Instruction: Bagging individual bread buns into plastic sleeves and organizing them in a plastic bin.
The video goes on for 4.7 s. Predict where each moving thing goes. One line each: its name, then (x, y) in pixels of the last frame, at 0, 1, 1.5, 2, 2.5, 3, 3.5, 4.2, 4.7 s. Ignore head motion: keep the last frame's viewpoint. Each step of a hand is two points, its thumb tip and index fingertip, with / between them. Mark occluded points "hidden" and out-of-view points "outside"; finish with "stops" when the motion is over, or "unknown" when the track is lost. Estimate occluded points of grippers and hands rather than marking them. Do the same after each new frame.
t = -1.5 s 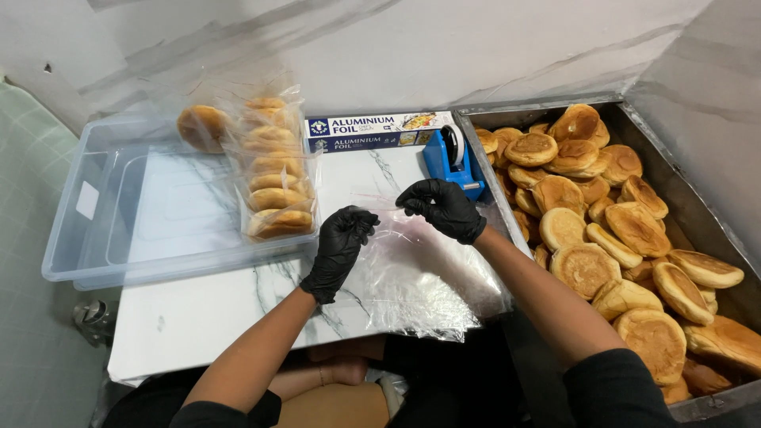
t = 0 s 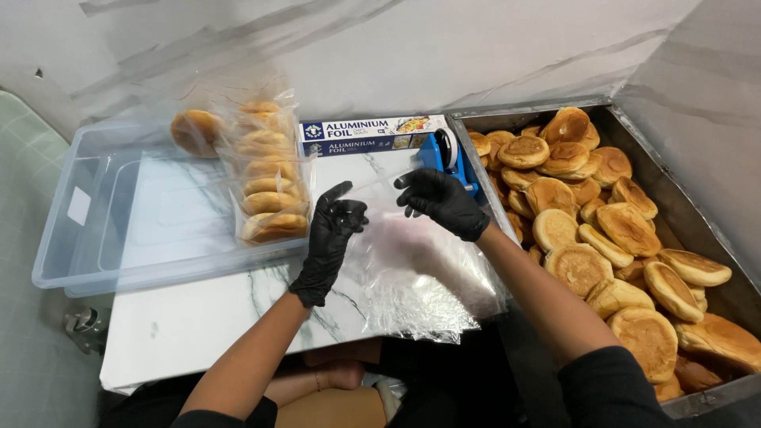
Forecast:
clear plastic sleeve: (386, 226) (396, 240) (395, 240) (402, 246) (405, 245) (405, 255) (402, 255) stops
golden bread bun: (628, 228) (628, 228) (628, 228) (628, 228) (628, 228) (628, 228) (616, 220) (603, 210) (422, 173)
left hand: (362, 213)/(349, 185) (374, 224)/(360, 206) (372, 217)/(369, 208) (379, 224)/(374, 221) (376, 228)/(372, 227) (380, 235)/(376, 236) (385, 240)/(378, 236) (377, 237)/(371, 230) (382, 243)/(386, 237)
right hand: (404, 196)/(398, 178) (403, 194)/(406, 186) (399, 200)/(405, 195) (405, 201)/(411, 201) (418, 188)/(421, 191) (503, 136)/(503, 137) (600, 205)/(632, 205) (613, 174)/(611, 203) (426, 157)/(438, 143)

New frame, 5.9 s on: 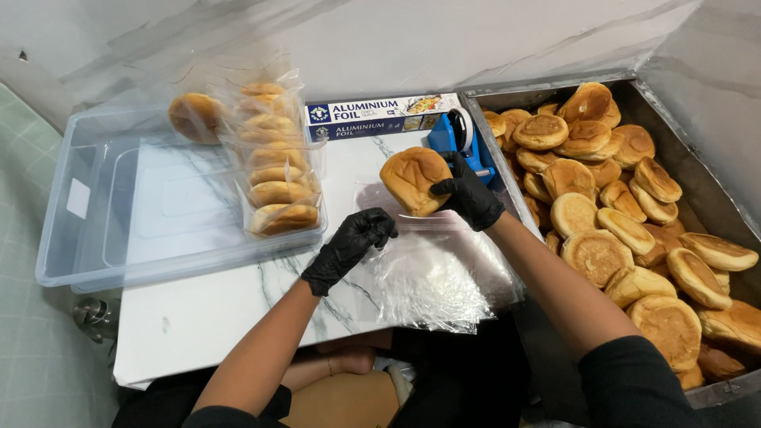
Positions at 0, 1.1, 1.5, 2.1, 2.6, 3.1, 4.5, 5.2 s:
clear plastic sleeve: (416, 250) (414, 243) (407, 233) (402, 250) (412, 202) (400, 194) (391, 169) (393, 168)
golden bread bun: (415, 181) (416, 231) (404, 219) (398, 252) (413, 191) (391, 195) (384, 175) (384, 171)
left hand: (391, 221)/(394, 229) (381, 213)/(379, 222) (376, 206)/(370, 219) (376, 206)/(374, 220) (361, 197)/(361, 178) (393, 212)/(391, 195) (389, 217)/(375, 186) (395, 215)/(381, 191)
right hand: (427, 187)/(431, 156) (418, 225)/(394, 194) (415, 223)/(396, 174) (407, 250)/(386, 220) (423, 187)/(430, 164) (436, 160)/(431, 158) (415, 216)/(412, 214) (406, 191)/(406, 189)

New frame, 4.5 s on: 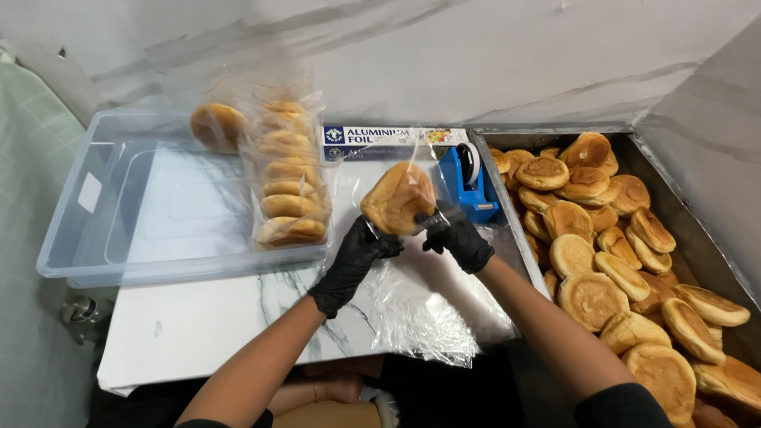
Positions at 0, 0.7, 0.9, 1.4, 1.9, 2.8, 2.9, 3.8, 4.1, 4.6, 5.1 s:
clear plastic sleeve: (402, 194) (404, 193) (395, 200) (392, 206) (394, 205) (399, 206) (397, 205) (433, 212) (427, 224) (400, 202) (419, 208)
golden bread bun: (398, 199) (400, 196) (391, 203) (387, 207) (387, 205) (379, 204) (376, 203) (420, 216) (415, 234) (390, 214) (423, 223)
left hand: (398, 240)/(386, 209) (403, 239)/(390, 215) (382, 221)/(384, 210) (412, 262)/(405, 249) (399, 248)/(402, 239) (392, 242)/(392, 237) (391, 241)/(390, 235) (387, 216)/(399, 208) (404, 246)/(403, 225) (390, 231)/(384, 210) (404, 242)/(399, 219)
right hand: (420, 242)/(418, 240) (415, 216)/(414, 215) (411, 228)/(409, 225) (409, 226)/(409, 221) (405, 231)/(409, 224) (453, 199)/(457, 190) (468, 185)/(459, 188) (440, 200)/(451, 192) (452, 199)/(459, 176) (504, 190)/(443, 172) (446, 193)/(450, 192)

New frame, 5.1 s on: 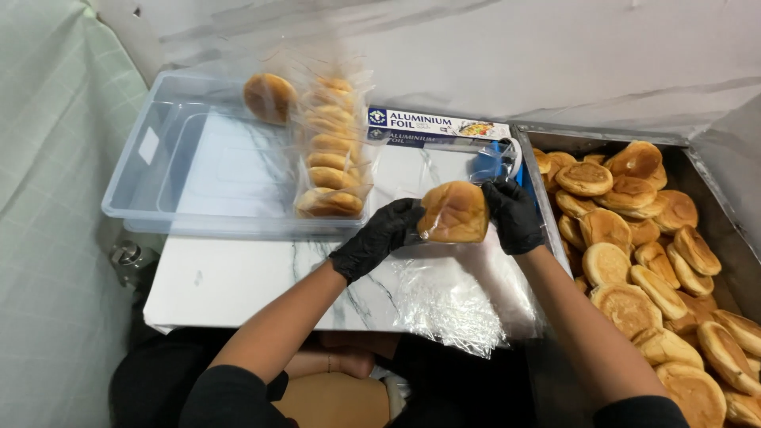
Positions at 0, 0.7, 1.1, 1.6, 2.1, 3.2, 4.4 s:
clear plastic sleeve: (452, 196) (309, 168) (237, 106) (251, 97) (261, 103) stops
golden bread bun: (453, 213) (313, 189) (236, 120) (251, 108) (261, 110) stops
left hand: (434, 227)/(430, 205) (304, 209)/(302, 170) (239, 133)/(229, 110) (233, 115)/(198, 89) (284, 100)/(217, 89) (347, 319)/(359, 296) (335, 312)/(365, 305)
right hand: (481, 186)/(484, 185) (461, 197)/(454, 197) (442, 234)/(435, 216) (436, 229)/(433, 217) (437, 229)/(433, 216) (500, 275)/(493, 253) (566, 354)/(588, 329)

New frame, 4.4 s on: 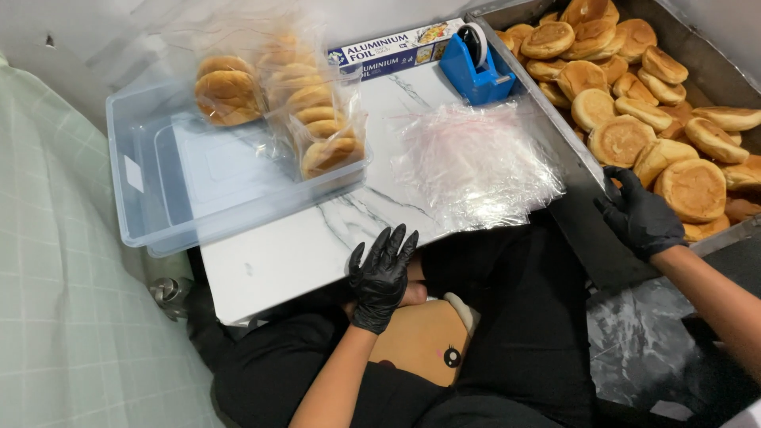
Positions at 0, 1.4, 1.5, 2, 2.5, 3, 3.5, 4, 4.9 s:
left hand: (391, 251)/(415, 233) (392, 285)/(402, 270) (393, 285)/(402, 270) (396, 282)/(397, 274) (418, 291)/(427, 277) (430, 278)/(439, 260) (403, 281)/(407, 265) (410, 279)/(411, 261) (408, 273)/(411, 262)
right hand: (599, 201)/(609, 173) (596, 189)/(606, 171) (599, 185)/(605, 171) (586, 175)/(605, 165) (584, 176)/(597, 169) (587, 176)/(596, 172) (586, 179)/(595, 168) (579, 176)/(592, 160) (580, 175)/(592, 158)

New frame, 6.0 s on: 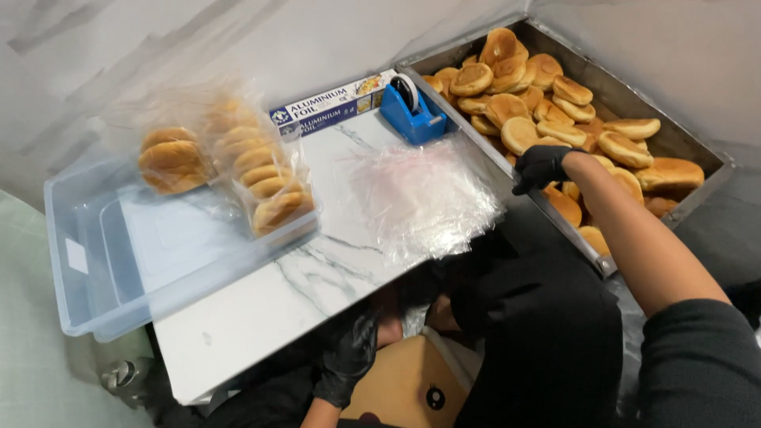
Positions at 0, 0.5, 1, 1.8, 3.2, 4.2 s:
clear plastic sleeve: hidden (395, 187) (386, 182) (385, 160) (391, 176) (383, 178)
left hand: (369, 335)/(373, 315) (395, 251)/(396, 215) (395, 219)/(394, 191) (371, 180)/(318, 151) (373, 194)/(366, 189) (380, 190)/(373, 175)
right hand: (514, 192)/(523, 189) (444, 170)/(442, 164) (417, 174)/(404, 154) (425, 152)/(419, 125) (413, 153)/(416, 121) (410, 171)/(403, 149)

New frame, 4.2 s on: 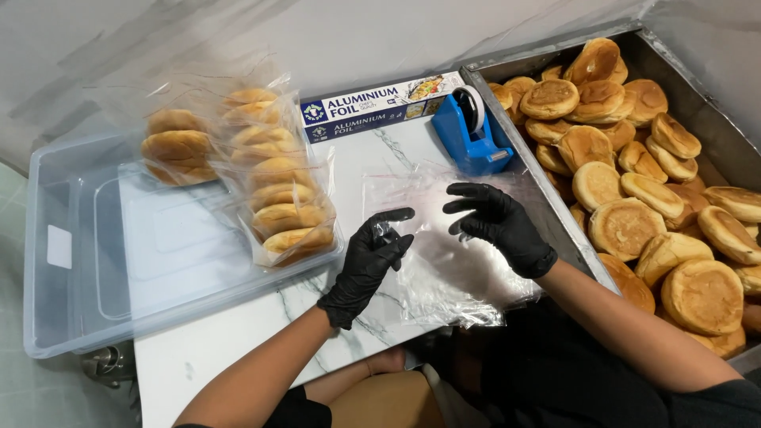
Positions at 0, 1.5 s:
left hand: (415, 237)/(409, 213) (404, 254)/(402, 250)
right hand: (456, 225)/(453, 191) (473, 212)/(470, 205)

